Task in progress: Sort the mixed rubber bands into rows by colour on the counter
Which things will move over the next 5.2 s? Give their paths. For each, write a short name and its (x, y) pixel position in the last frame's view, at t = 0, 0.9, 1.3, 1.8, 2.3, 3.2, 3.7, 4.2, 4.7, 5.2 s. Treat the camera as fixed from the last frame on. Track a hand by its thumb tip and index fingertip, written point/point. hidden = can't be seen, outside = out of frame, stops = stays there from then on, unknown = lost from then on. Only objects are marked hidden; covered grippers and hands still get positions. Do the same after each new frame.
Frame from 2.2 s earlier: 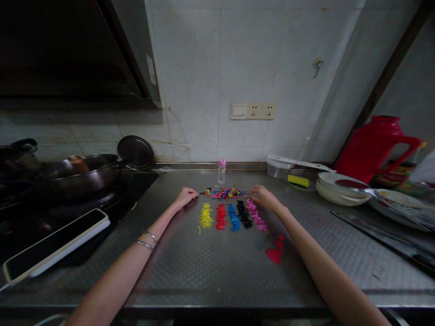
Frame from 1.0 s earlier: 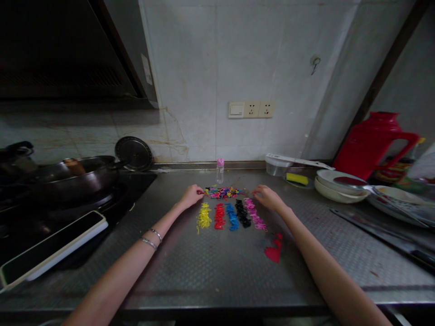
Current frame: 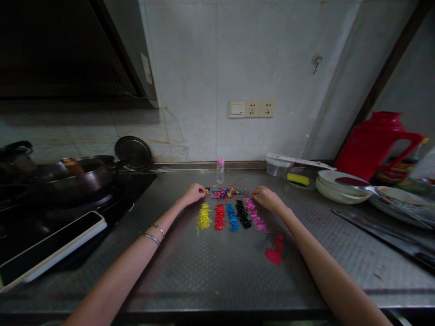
red rubber band: (206, 193) (217, 200) hidden hidden hidden hidden hidden hidden hidden hidden
left hand: (205, 194)/(206, 195) (216, 200)/(217, 201) (196, 185)/(198, 193) (195, 186)/(197, 194) (195, 187)/(197, 194) (195, 187)/(197, 195) (196, 188)/(197, 195) (205, 196)/(207, 196) (211, 197)/(214, 197) (212, 196)/(214, 197)
right hand: (254, 196)/(253, 197) (253, 197)/(252, 198) (252, 198)/(251, 199) (247, 195)/(246, 194) (246, 194)/(245, 195) (227, 198)/(225, 199) (257, 194)/(254, 195) stops

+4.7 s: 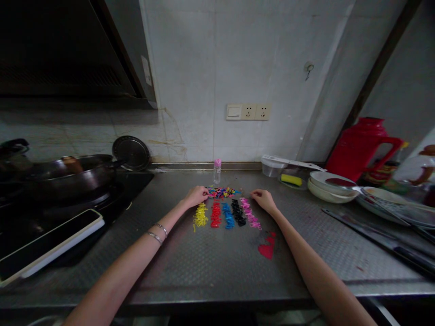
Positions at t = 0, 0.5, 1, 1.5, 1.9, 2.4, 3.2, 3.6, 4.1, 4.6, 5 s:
pink rubber band: (208, 195) (209, 194) (223, 191) (241, 196) hidden hidden hidden hidden hidden hidden hidden
left hand: (207, 196)/(210, 196) (208, 196)/(210, 196) (222, 193)/(223, 194) (239, 196)/(241, 195) (205, 183)/(207, 184) (192, 185)/(193, 186) stops
right hand: (253, 194)/(250, 196) (253, 194)/(251, 196) (253, 195)/(250, 196) (253, 195)/(250, 196) (253, 195)/(250, 196) (252, 195)/(250, 196) (235, 190)/(233, 191) (236, 189)/(234, 190) (237, 185)/(235, 186) (244, 194)/(242, 195) (246, 193)/(244, 193)

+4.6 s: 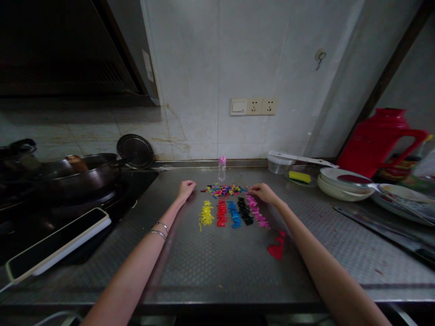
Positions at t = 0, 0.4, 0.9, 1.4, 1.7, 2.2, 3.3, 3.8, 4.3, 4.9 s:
black rubber band: (203, 191) (203, 191) (203, 191) (202, 190) (222, 191) (240, 195) hidden hidden hidden hidden
black rubber band: hidden hidden hidden hidden hidden hidden (243, 184) (240, 185) (243, 188) (239, 194)
left hand: (195, 184)/(197, 186) (196, 184)/(198, 186) (201, 192)/(202, 191) (201, 190)/(202, 191) (220, 191)/(222, 191) (238, 197)/(240, 196) (202, 190)/(205, 189) stops
right hand: (250, 191)/(248, 193) (253, 191)/(250, 191) (253, 190)/(251, 191) (254, 190)/(252, 190) (254, 190)/(252, 191) (255, 190)/(252, 191) (245, 184)/(242, 183) (240, 185)/(239, 186) (244, 188)/(242, 188) (241, 195)/(238, 195)

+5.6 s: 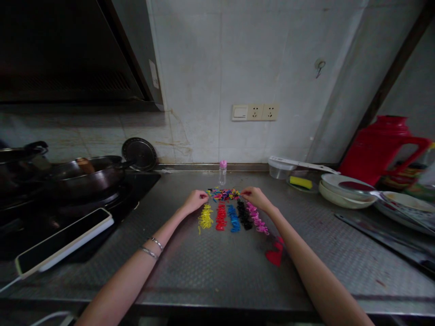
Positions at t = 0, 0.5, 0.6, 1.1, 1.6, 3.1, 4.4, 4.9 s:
left hand: (208, 198)/(209, 199) (212, 199)/(214, 198) (213, 200)/(215, 199) (215, 200)/(217, 201) (225, 200)/(226, 202) (207, 191)/(208, 192) (206, 195)/(207, 196) (219, 204)/(221, 205)

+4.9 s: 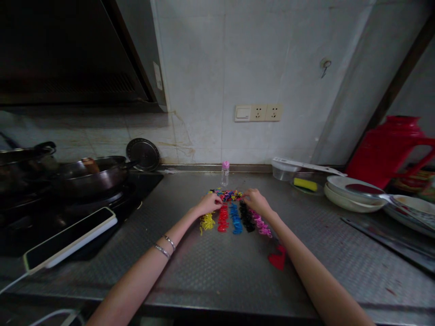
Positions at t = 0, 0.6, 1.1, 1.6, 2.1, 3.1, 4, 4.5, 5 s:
left hand: (221, 205)/(223, 206) (214, 198)/(216, 200) (220, 204)/(222, 205) (220, 204)/(223, 205) (215, 200)/(219, 199) (213, 197)/(216, 197) (221, 197)/(224, 199) (218, 196)/(220, 196) (219, 205)/(223, 204)
right hand: (244, 198)/(242, 198) (230, 202)/(231, 202) (231, 202)/(231, 203) (230, 202)/(231, 202) (232, 202)/(232, 204) (226, 201)/(226, 202) (240, 195)/(240, 196) (243, 194)/(243, 195) (242, 198)/(240, 197)

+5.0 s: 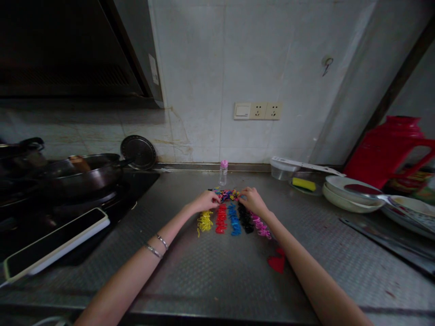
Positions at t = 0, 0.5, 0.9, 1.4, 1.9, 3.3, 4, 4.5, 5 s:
red rubber band: hidden hidden hidden hidden hidden (224, 192) (228, 194) (222, 197) (220, 204)
pink rubber band: hidden hidden hidden hidden hidden (238, 189) (231, 193) (241, 190) (252, 199)
left hand: (217, 205)/(222, 205) (205, 197)/(207, 197) (205, 196)/(206, 197) (204, 197)/(206, 198) (204, 197)/(205, 198) (223, 194)/(224, 192) (231, 196)/(231, 195) (223, 198)/(224, 199) (219, 205)/(221, 208)
right hand: (240, 198)/(239, 197) (236, 200)/(237, 199) (239, 195)/(238, 196) (241, 199)/(240, 201) (245, 197)/(242, 197) (242, 188)/(241, 189) (233, 191)/(232, 193) (243, 190)/(243, 192) (255, 200)/(254, 201)

